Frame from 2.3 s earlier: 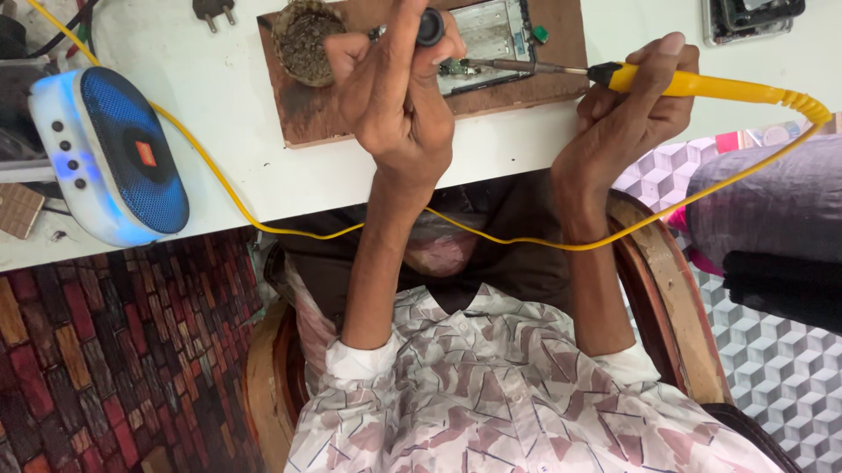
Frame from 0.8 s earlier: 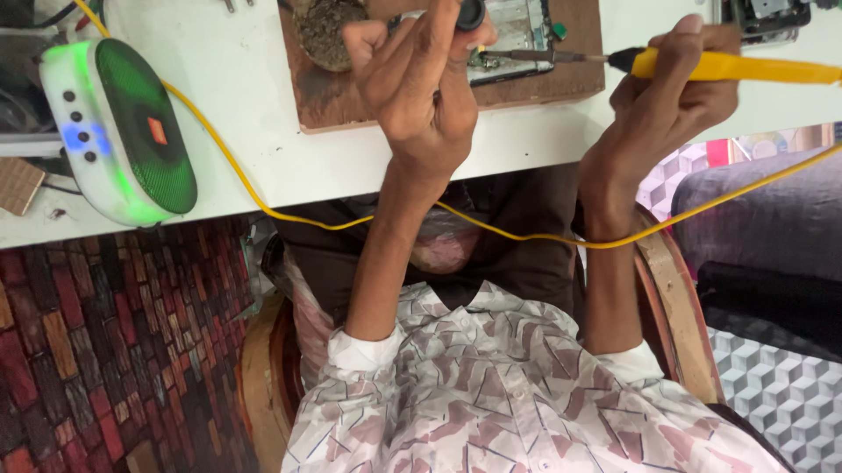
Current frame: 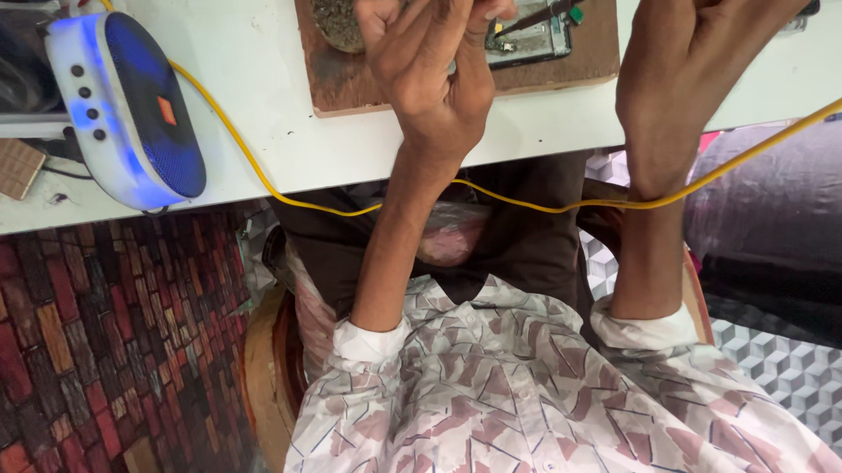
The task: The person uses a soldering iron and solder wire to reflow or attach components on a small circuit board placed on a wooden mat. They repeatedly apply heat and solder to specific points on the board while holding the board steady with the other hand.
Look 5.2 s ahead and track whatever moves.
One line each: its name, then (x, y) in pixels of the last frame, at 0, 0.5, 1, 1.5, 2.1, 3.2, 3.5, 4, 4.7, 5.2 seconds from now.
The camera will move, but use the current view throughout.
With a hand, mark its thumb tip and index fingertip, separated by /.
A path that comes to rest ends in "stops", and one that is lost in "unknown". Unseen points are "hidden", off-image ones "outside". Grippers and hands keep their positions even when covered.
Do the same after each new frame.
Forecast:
yellow soldering iron: (533, 17) (537, 16) outside outside outside (786, 67) (773, 72) (758, 68) (745, 71) (746, 71)
black and green precision screwdriver: hidden hidden (521, 18) (545, 53) (556, 50) (509, 31) (542, 33) (521, 36) (558, 8) outside
small green circuit board: (503, 45) (503, 45) hidden hidden (541, 14) outside outside (548, 7) outside outside
left hand: (483, 2)/outside (482, 8)/outside (492, 31)/outside (517, 46)/outside (521, 36)/outside (484, 37)/(504, 8) (508, 29)/(541, 8) (485, 36)/outside (542, 2)/outside outside
right hand: outside outside outside outside outside outside/(768, 63) (832, 56)/(770, 62) (813, 49)/(756, 61) (799, 55)/(746, 65) (802, 51)/(750, 61)

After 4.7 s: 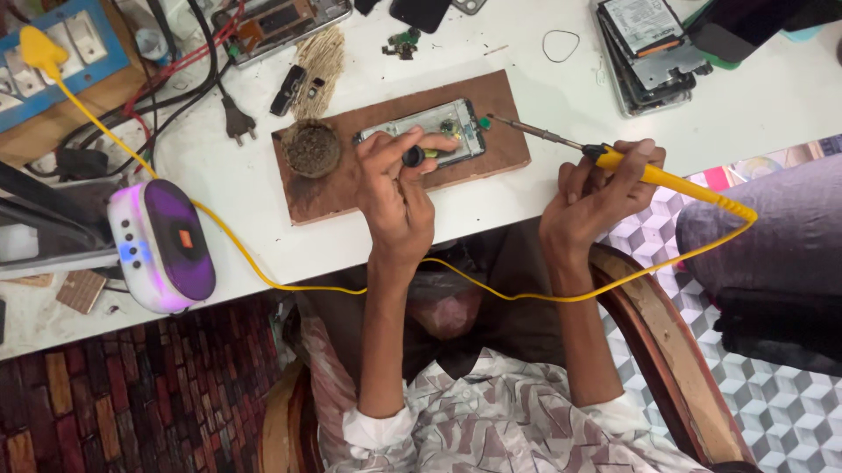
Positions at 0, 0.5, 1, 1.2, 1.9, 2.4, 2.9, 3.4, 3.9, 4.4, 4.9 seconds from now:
yellow soldering iron: (621, 163) (621, 163) (619, 164) (619, 161) (616, 162) (593, 187) (590, 185) (590, 186) (588, 178) (579, 180) (576, 185)
black and green precision screwdriver: (426, 152) (370, 144) (407, 133) (379, 130) (412, 84) (431, 70) (430, 77) (427, 79) (412, 90) (402, 90) (392, 100)
small green circuit board: (450, 129) (436, 130) (440, 128) (426, 124) (424, 125) (432, 113) (426, 115) (431, 121) (429, 116) (421, 122) (416, 127)
left hand: (417, 149)/(415, 130) (357, 148)/(352, 127) (401, 130)/(400, 104) (370, 131)/(364, 108) (409, 76)/(407, 40) (431, 58)/(433, 21) (430, 63)/(432, 31) (423, 68)/(427, 35) (409, 84)/(419, 59) (404, 85)/(409, 60) (398, 95)/(397, 66)
right hand: (654, 148)/(623, 157) (654, 145)/(625, 155) (649, 145)/(621, 156) (649, 146)/(620, 156) (649, 150)/(619, 157) (618, 180)/(596, 177) (614, 174)/(589, 179) (612, 172)/(588, 182) (607, 164)/(582, 174) (602, 167)/(578, 176) (600, 169)/(577, 178)

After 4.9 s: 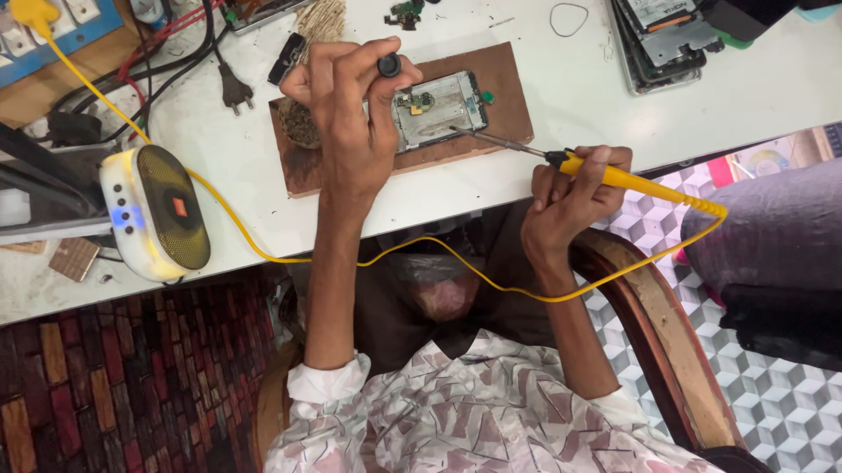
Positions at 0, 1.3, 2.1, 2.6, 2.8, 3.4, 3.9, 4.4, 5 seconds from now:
yellow soldering iron: (583, 168) (584, 168) (586, 167) (585, 168) (587, 169) (564, 172) (546, 172) (544, 169) (540, 168)
black and green precision screwdriver: (391, 72) (382, 72) (398, 64) (409, 74) (413, 73) (428, 60) (430, 60) (440, 76) (433, 79)
small green circuit board: (416, 102) (414, 102) (413, 106) (418, 112) (422, 109) (426, 104) (436, 105) stops
left hand: (398, 67)/(397, 35) (382, 67)/(381, 37) (386, 56)/(387, 28) (402, 64)/(402, 37) (411, 66)/(411, 33) (431, 44)/(424, 10) (430, 45)/(429, 24) (433, 49)/(446, 48) (423, 53)/(421, 78)
right hand: (609, 152)/(584, 162) (612, 151)/(586, 160) (616, 153)/(585, 160) (613, 153)/(587, 163) (614, 154)/(587, 164) (578, 162)/(564, 165) (550, 164)/(549, 166) (547, 161)/(544, 162) (542, 160)/(539, 157)

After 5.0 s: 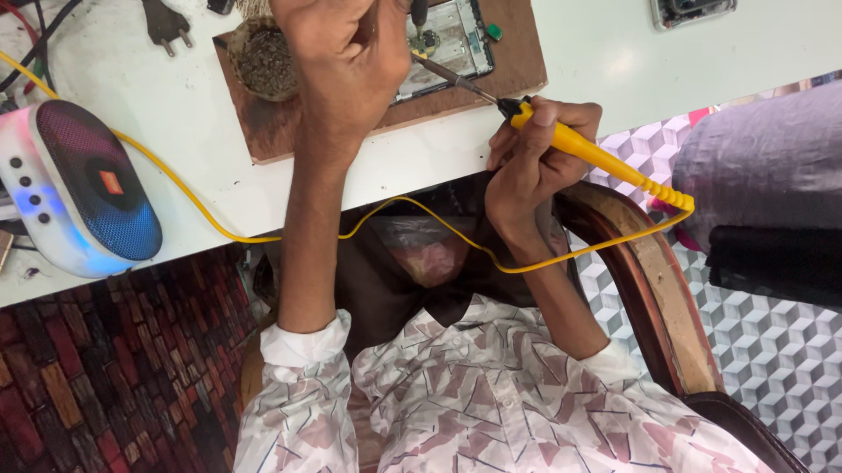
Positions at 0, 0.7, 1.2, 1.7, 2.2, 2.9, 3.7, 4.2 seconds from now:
right hand: (546, 117)/(539, 112) (549, 115)/(541, 111) (555, 111)/(543, 107) (553, 110)/(542, 107) (551, 105)/(542, 109) (537, 105)/(534, 118) (558, 99)/(541, 104) (552, 98)/(538, 105)

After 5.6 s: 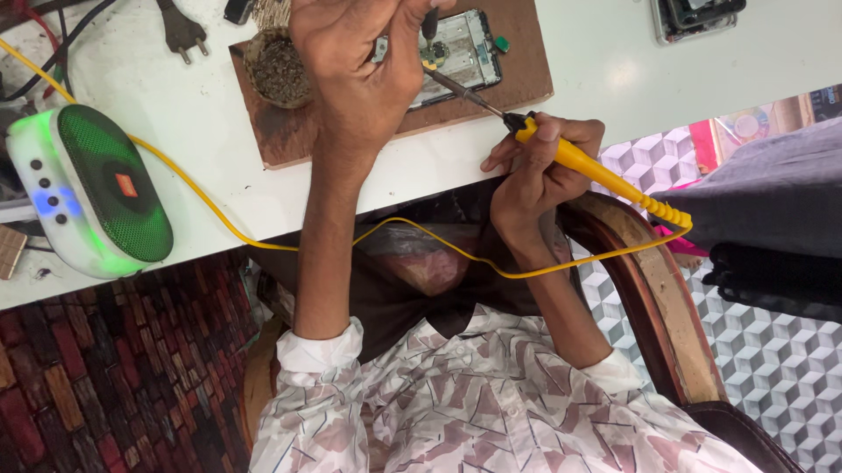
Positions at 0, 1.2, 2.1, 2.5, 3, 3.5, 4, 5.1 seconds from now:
yellow soldering iron: (546, 141) (548, 134) (549, 132) (559, 134) (554, 136) (552, 134) (554, 144) (529, 166)
left hand: outside outside outside/(422, 17) outside/(424, 6) outside/(420, 22) outside/(406, 36) outside outside
right hand: (553, 131)/(547, 126) (555, 127)/(550, 124) (555, 118)/(549, 124) (574, 119)/(557, 124) (565, 122)/(552, 125) (564, 118)/(553, 123) (561, 132)/(556, 129) (519, 161)/(535, 149)

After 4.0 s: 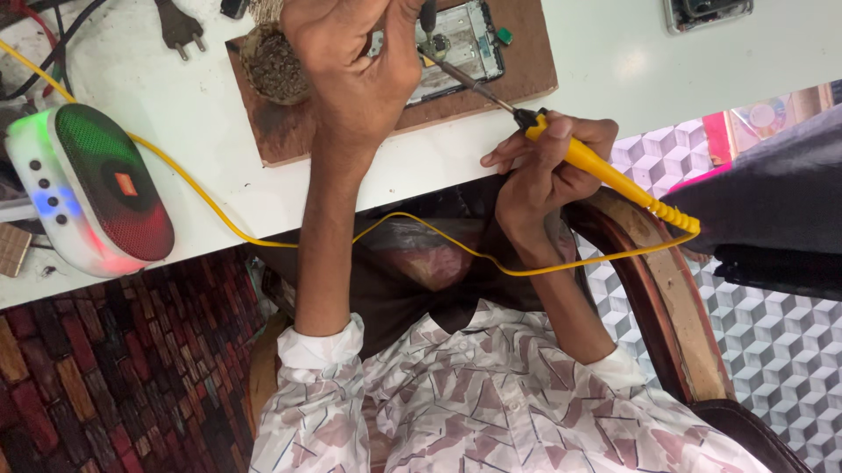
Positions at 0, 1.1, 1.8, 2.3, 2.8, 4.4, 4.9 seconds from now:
yellow soldering iron: (555, 139) (530, 162) (518, 175) (493, 177) (471, 205) (515, 184) (507, 183)
right hand: (562, 126)/(557, 123) (520, 156)/(536, 144) (503, 154)/(520, 156) (478, 147)/(492, 163) (457, 171)/(469, 198) (506, 161)/(521, 168) (491, 148)/(509, 171)

